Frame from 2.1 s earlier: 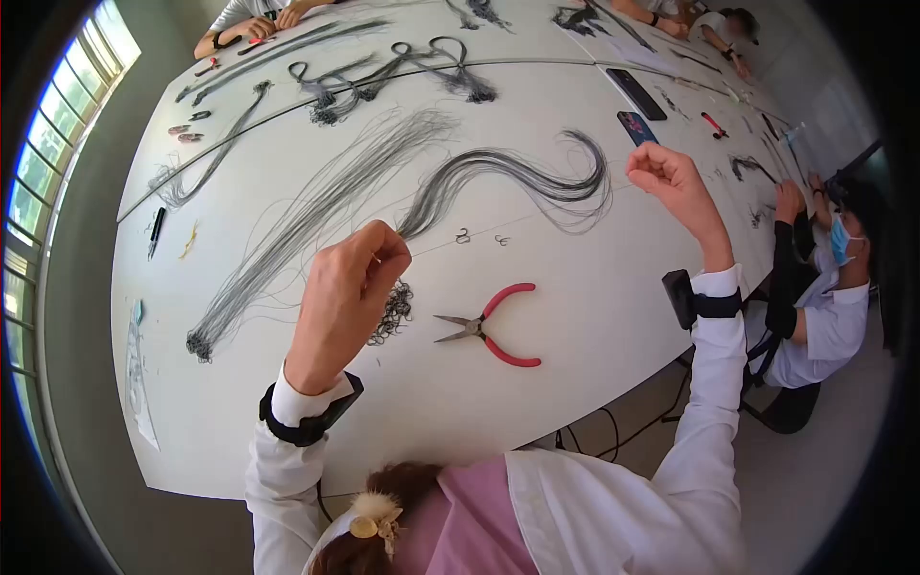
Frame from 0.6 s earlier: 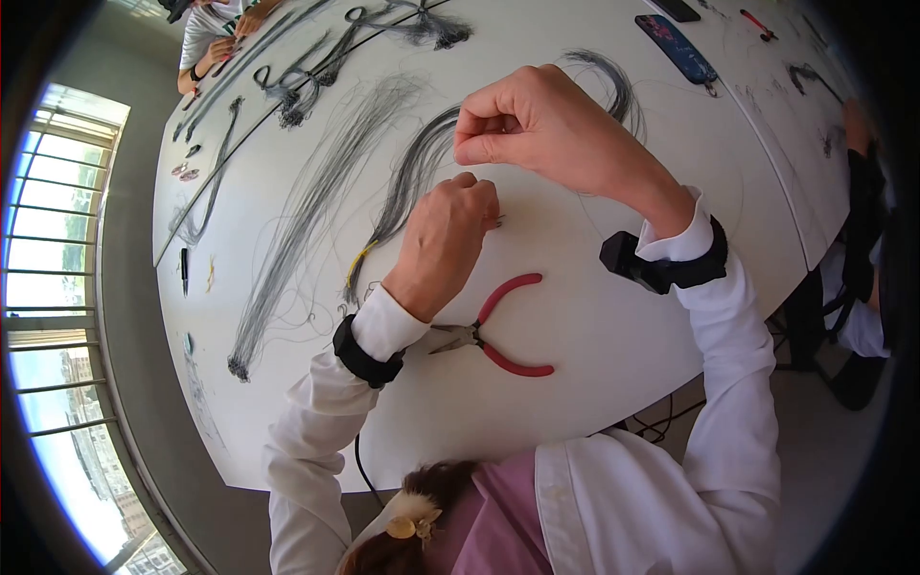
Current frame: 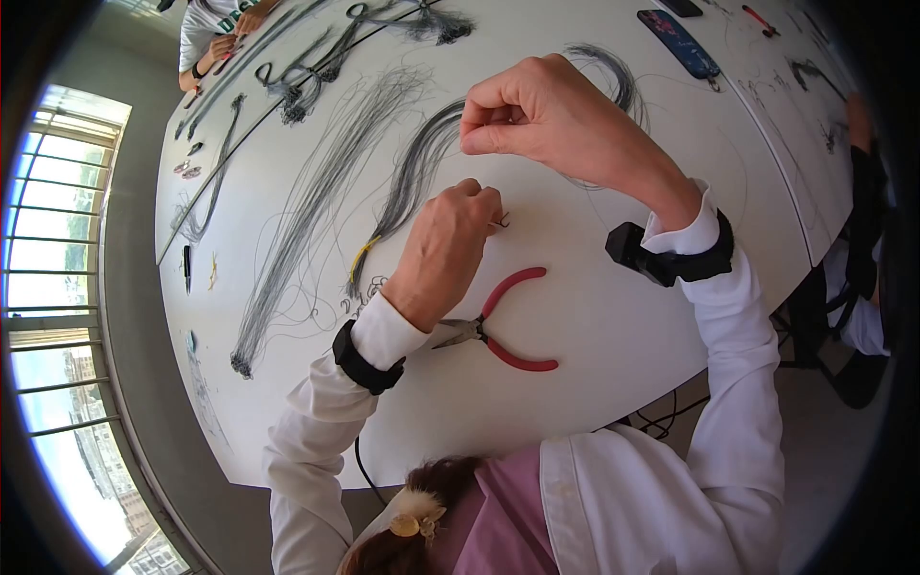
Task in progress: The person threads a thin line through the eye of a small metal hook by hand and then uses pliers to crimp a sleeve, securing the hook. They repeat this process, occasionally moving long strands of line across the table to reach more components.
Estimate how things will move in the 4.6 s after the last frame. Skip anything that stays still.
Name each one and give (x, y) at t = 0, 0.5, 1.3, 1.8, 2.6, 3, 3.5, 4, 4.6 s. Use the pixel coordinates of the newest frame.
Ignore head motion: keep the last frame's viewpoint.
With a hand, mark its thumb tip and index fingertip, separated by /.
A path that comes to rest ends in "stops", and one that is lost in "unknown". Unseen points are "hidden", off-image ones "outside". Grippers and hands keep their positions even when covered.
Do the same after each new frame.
thin dark line strand: (463, 155) (465, 154) (344, 256) (292, 240) (301, 241) (312, 289) (318, 323) (297, 275) (294, 272)
small metal hook: (502, 221) (466, 228) (365, 248) (313, 235) (309, 232) hidden hidden hidden hidden
left hand: (488, 222)/(486, 217) (485, 233)/(486, 230) (341, 275)/(373, 268) (290, 266)/(302, 270) (280, 255)/(293, 253) (291, 270)/(298, 276) (320, 350)/(330, 341) (281, 297)/(303, 289) (284, 286)/(294, 288)
right hand: (478, 147)/(484, 141) (474, 141)/(488, 138) (343, 253)/(347, 245) (299, 236)/(300, 232) (300, 236)/(305, 169) (307, 248)/(290, 208) (330, 320)/(305, 310) (306, 264)/(296, 259) (305, 260)/(293, 255)

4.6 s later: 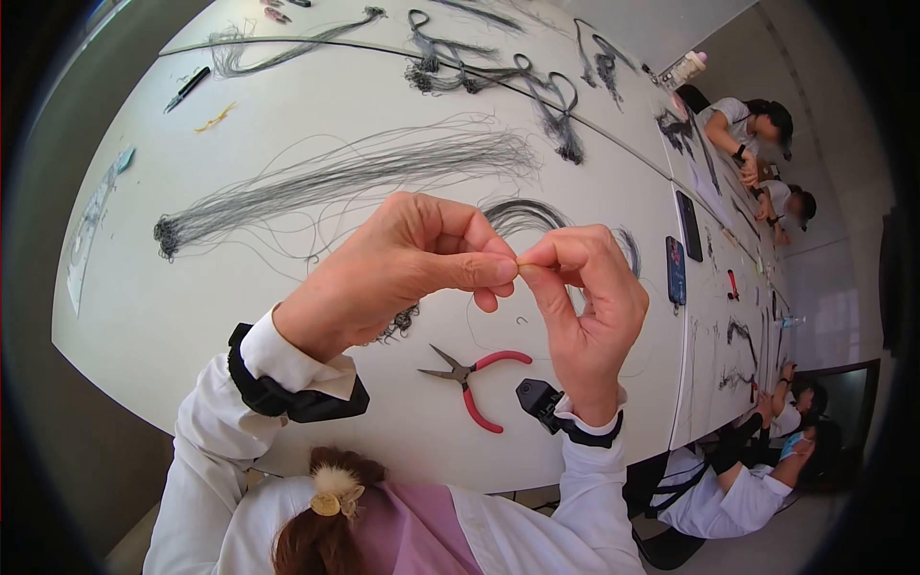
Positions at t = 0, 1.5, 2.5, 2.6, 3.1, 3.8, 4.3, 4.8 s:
thin dark line strand: (519, 267) (603, 222) (539, 263) (537, 263) (535, 266) (542, 286) (532, 276) (535, 283)
small metal hook: hidden hidden (527, 260) (526, 261) (527, 264) (526, 276) stops
left hand: (516, 274)/(503, 277) (445, 207)/(439, 210) (497, 266)/(500, 259) (491, 266)/(501, 261) (498, 273)/(506, 263) (485, 276)/(500, 277) (494, 281)/(507, 279) (504, 290)/(506, 278)
right hand: (521, 263)/(536, 259) (749, 242)/(741, 223) (565, 285)/(565, 259) (563, 287)/(561, 259) (565, 298)/(561, 268) (548, 271)/(544, 243) (532, 278)/(536, 277) (534, 279)/(542, 282)

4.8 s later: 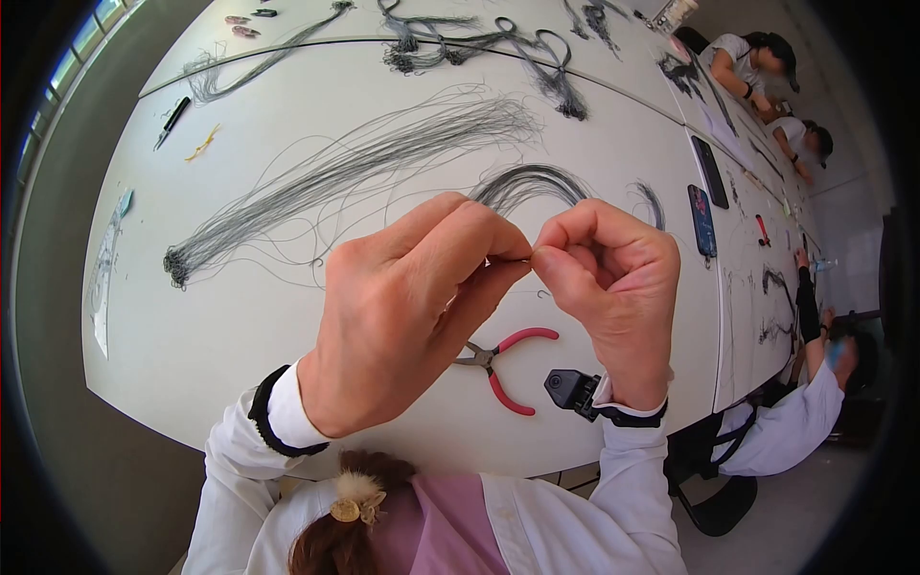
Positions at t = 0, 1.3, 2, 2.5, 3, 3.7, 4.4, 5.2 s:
thin dark line strand: (532, 260) (529, 265) (534, 261) (540, 262) (536, 263) (536, 263) (536, 264) (553, 281)
right hand: (530, 256)/(540, 257) (533, 261)/(544, 262) (548, 264)/(550, 253) (548, 265)/(557, 255) (549, 266)/(553, 257) (537, 269)/(542, 252) (538, 263)/(548, 265) (517, 278)/(521, 260)

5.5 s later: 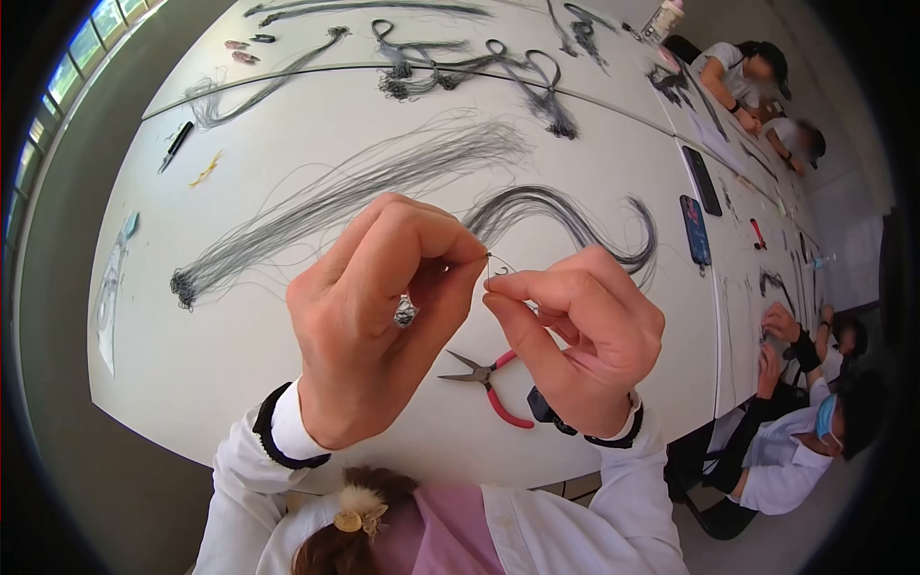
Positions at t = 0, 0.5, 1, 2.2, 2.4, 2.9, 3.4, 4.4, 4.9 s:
thin dark line strand: (500, 266) (529, 295) (536, 312) (546, 278) (527, 284) (524, 284) (504, 270) (524, 279) (526, 283)
small metal hook: (487, 256) (523, 297) (528, 304) (522, 285) (519, 287) (519, 288) (498, 266) (515, 283) (524, 292)
left hand: (452, 264)/(455, 262) (489, 295)/(494, 297) (496, 301)/(500, 304) (485, 288)/(493, 285) (486, 285)/(491, 284) (486, 294)/(490, 286) (465, 279)/(470, 267) (471, 286)/(479, 286) (487, 298)/(492, 298)
right hand: (496, 295)/(503, 284) (555, 316)/(564, 274) (526, 282)/(535, 268) (531, 296)/(541, 271) (524, 299)/(533, 273) (529, 285)/(539, 279) (483, 307)/(491, 274) (548, 303)/(523, 294) (538, 281)/(553, 266)

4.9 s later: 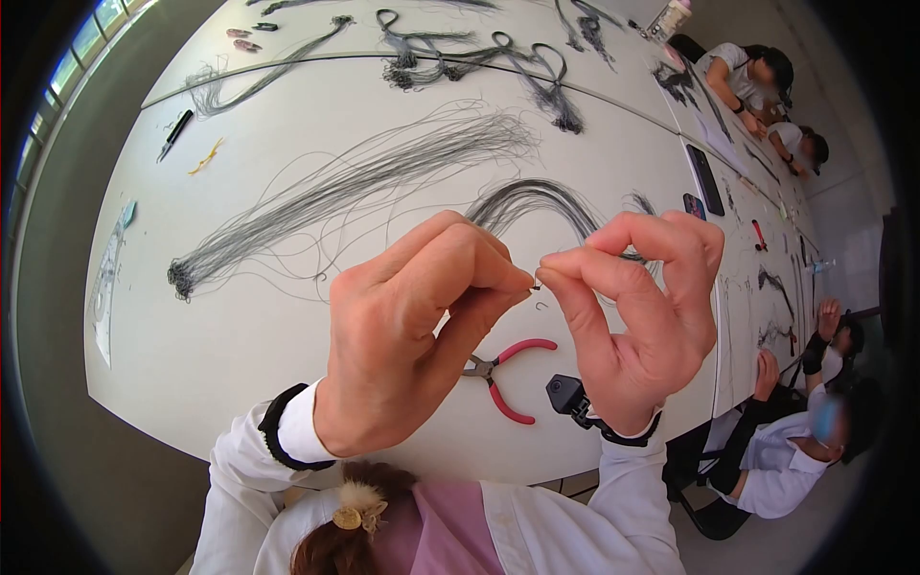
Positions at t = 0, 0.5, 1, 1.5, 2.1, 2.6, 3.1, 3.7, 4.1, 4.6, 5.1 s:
thin dark line strand: (538, 279) (537, 288) (522, 267) (534, 282) (527, 281) (527, 279) (522, 262) (534, 284) (535, 285) (535, 280) (529, 271)
small metal hook: (535, 287) (530, 282) (516, 262) (527, 282) (526, 288) (517, 269) (510, 257) (532, 289) (536, 294) (523, 271) (517, 267)
left hand: (496, 293)/(502, 293) (493, 287)/(502, 288) (476, 274)/(481, 272) (486, 283)/(494, 287) (494, 301)/(498, 295) (478, 284)/(485, 279) (465, 274)/(471, 270) (483, 294)/(485, 298) (492, 307)/(495, 301) (487, 291)/(492, 282) (466, 287)/(475, 281)
right hand: (548, 276)/(566, 261) (517, 295)/(530, 275) (498, 308)/(513, 284) (549, 285)/(561, 279) (532, 275)/(547, 266) (515, 263)/(505, 263) (502, 284)/(514, 274) (552, 274)/(561, 259) (546, 267)/(558, 259) (515, 280)/(519, 266) (523, 292)/(531, 285)

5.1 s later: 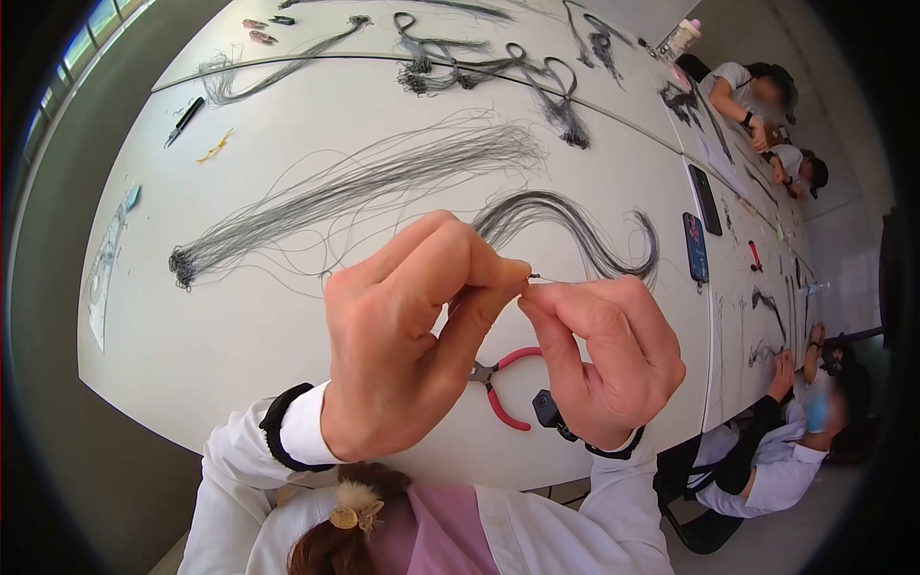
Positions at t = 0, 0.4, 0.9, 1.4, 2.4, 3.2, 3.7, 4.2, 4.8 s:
thin dark line strand: (545, 279) (543, 300) (550, 296) (551, 299) (543, 283) (542, 269) (544, 291) (553, 296) (553, 296)
small metal hook: (533, 275) (541, 299) (549, 303) (544, 293) (537, 282) (523, 261) (541, 291) (550, 300) (538, 279)
left hand: (483, 291)/(494, 286) (493, 296)/(501, 304) (505, 309)/(506, 310) (502, 304)/(508, 298) (505, 293)/(509, 288) (487, 274)/(490, 273) (491, 304)/(502, 310) (503, 309)/(508, 307) (496, 291)/(500, 290)
right hand: (536, 298)/(547, 292) (561, 300)/(570, 283) (555, 283)/(575, 273) (543, 287)/(537, 277) (545, 287)/(556, 282) (533, 289)/(537, 272) (559, 312)/(576, 275) (561, 286)/(577, 274) (524, 294)/(539, 282)

